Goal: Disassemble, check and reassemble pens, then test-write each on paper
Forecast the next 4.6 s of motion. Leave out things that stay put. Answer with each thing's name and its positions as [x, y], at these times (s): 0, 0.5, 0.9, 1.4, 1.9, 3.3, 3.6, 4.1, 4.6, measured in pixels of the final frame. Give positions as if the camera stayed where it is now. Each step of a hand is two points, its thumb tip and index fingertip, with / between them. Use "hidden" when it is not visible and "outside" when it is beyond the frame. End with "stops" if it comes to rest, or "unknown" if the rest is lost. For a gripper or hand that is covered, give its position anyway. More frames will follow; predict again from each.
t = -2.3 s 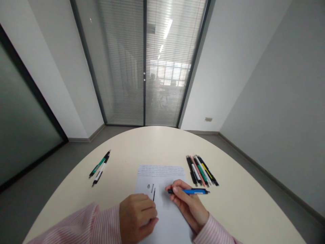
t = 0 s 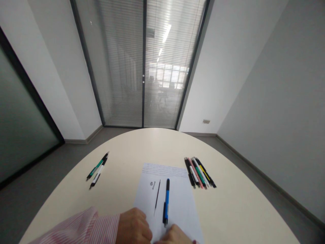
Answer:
blue pen with black grip: [167, 202] [167, 202] [167, 204] [172, 197] [177, 197] [164, 208] [167, 203] [170, 199] [169, 199]
thin ink refill: [157, 197] [157, 197] [157, 197] [154, 197] [158, 199] [154, 189] hidden hidden hidden
left hand: outside outside outside [153, 210]/[156, 210] [148, 196]/[154, 195] [149, 200]/[155, 192] [149, 197]/[158, 187] [150, 199]/[159, 196] [151, 202]/[159, 197]
right hand: outside/[146, 241] [152, 241]/outside [163, 198]/[165, 205] [171, 195]/[176, 191] [177, 197]/[177, 185] [162, 216]/[159, 201] [168, 207]/[166, 188] [171, 202]/[170, 186] [170, 203]/[170, 187]

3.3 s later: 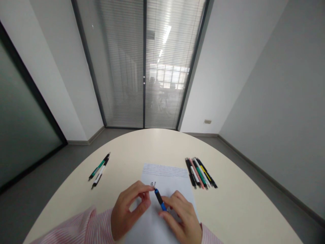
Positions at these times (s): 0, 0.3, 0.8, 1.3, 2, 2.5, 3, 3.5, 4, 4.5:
blue pen with black grip: [164, 207] [167, 202] [169, 198] [169, 198] [166, 203] [165, 204] [165, 207] [167, 201] [166, 202] [167, 198]
small metal spring: [155, 184] [155, 184] [154, 187] [154, 185] [151, 182] [148, 183] [149, 191] hidden hidden hidden
left hand: [148, 198]/[155, 191] [149, 196]/[158, 187] [151, 198]/[159, 196] [151, 201]/[159, 196] [148, 186]/[149, 182] [143, 179]/[143, 179] [150, 195]/[149, 190] [145, 192]/[155, 187] [147, 182]/[146, 179] [148, 186]/[148, 185]
right hand: [162, 215]/[159, 200] [167, 206]/[165, 187] [170, 201]/[170, 185] [170, 202]/[170, 186] [165, 206]/[161, 196] [164, 207]/[160, 198] [163, 209]/[158, 202] [165, 203]/[162, 194] [165, 204]/[161, 196] [165, 200]/[163, 198]

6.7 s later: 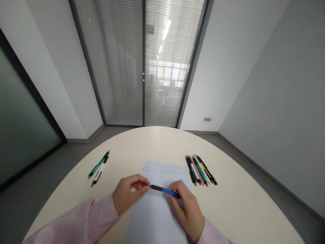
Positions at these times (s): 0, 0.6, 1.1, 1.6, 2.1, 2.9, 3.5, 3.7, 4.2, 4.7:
blue pen with black grip: [166, 191] [165, 190] [166, 191] [166, 191] [191, 181] [188, 173] [181, 166] [184, 169] [181, 173] [181, 174]
metal pen tip cone: [149, 186] [150, 185] [149, 185] [148, 184] [177, 196] [177, 191] [166, 161] [167, 169] [168, 178] hidden
left hand: [148, 187]/[149, 185] [148, 187]/[149, 186] [148, 186]/[149, 184] [147, 186]/[148, 184] [152, 208]/[156, 193] [151, 221]/[156, 214] [150, 228]/[157, 213] [152, 228]/[157, 213] [156, 227]/[158, 212] [156, 227]/[158, 212]
right hand: [169, 195]/[168, 194] [170, 191]/[166, 193] [168, 195]/[169, 189] [169, 193]/[170, 200] [201, 165]/[194, 169] [197, 156]/[196, 172] [180, 160]/[176, 164] [173, 163]/[173, 165] [167, 171]/[174, 178] [168, 172]/[173, 178]

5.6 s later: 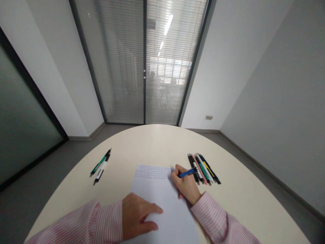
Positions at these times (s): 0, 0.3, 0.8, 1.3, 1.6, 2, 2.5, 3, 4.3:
blue pen with black grip: [185, 174] [199, 181] [190, 182] [199, 189] [214, 179] [223, 161] [212, 168] [215, 170] [215, 170]
metal pen tip cone: hidden hidden [176, 203] [187, 218] [204, 197] [213, 147] [202, 154] hidden hidden
white pen with black grip: [102, 169] [102, 169] [102, 169] [102, 169] [102, 169] [102, 169] [102, 169] [102, 169] [105, 160]
left hand: [159, 230]/[161, 213] [157, 230]/[161, 213] [156, 230]/[161, 216] [157, 230]/[161, 215] [155, 227]/[161, 215] [155, 226]/[161, 215] [154, 226]/[161, 216] [157, 225]/[161, 214] [104, 162]/[108, 162]
right hand: [172, 174]/[178, 179] [174, 168]/[179, 174] [199, 167]/[181, 170] [206, 168]/[202, 193] [224, 161]/[214, 166] [227, 168]/[228, 167] [221, 174]/[217, 172] [179, 191]/[184, 204] [161, 212]/[166, 223]

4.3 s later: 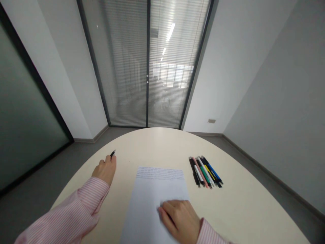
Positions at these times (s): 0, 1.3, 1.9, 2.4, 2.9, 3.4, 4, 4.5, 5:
white pen with black grip: [110, 160] [160, 186] [165, 183] stops
metal pen tip cone: [115, 150] [143, 178] [149, 179] stops
left hand: [110, 162]/[113, 162] [156, 184]/[151, 180] [151, 184]/[149, 180] [148, 185]/[149, 182] [147, 184]/[150, 179] [146, 182]/[148, 182] [146, 182]/[148, 183] [146, 181]/[146, 186] [149, 184]/[143, 182]
right hand: [161, 208]/[165, 219] [172, 184]/[169, 184] [172, 184]/[171, 183] stops

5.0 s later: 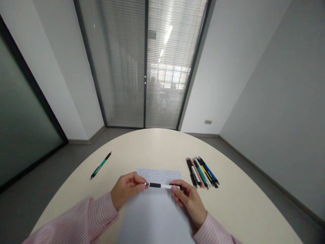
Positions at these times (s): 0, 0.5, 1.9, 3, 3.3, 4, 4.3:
white pen with black grip: [165, 186] [165, 185] [173, 191] [189, 192] [190, 191] [187, 192] [183, 195]
thin ink refill: hidden [146, 182] [151, 192] [163, 191] [164, 187] [161, 190] [156, 196]
left hand: [146, 187]/[141, 185] [141, 180]/[139, 178] [146, 192]/[149, 194] [143, 194]/[144, 199] [140, 194]/[139, 200] [148, 196]/[150, 190] [149, 194]/[150, 199]
right hand: [172, 186]/[170, 186] [173, 186]/[171, 185] [171, 193]/[167, 188] [180, 190]/[178, 193] [180, 188]/[177, 189] [177, 189]/[174, 191] [175, 193]/[170, 193]

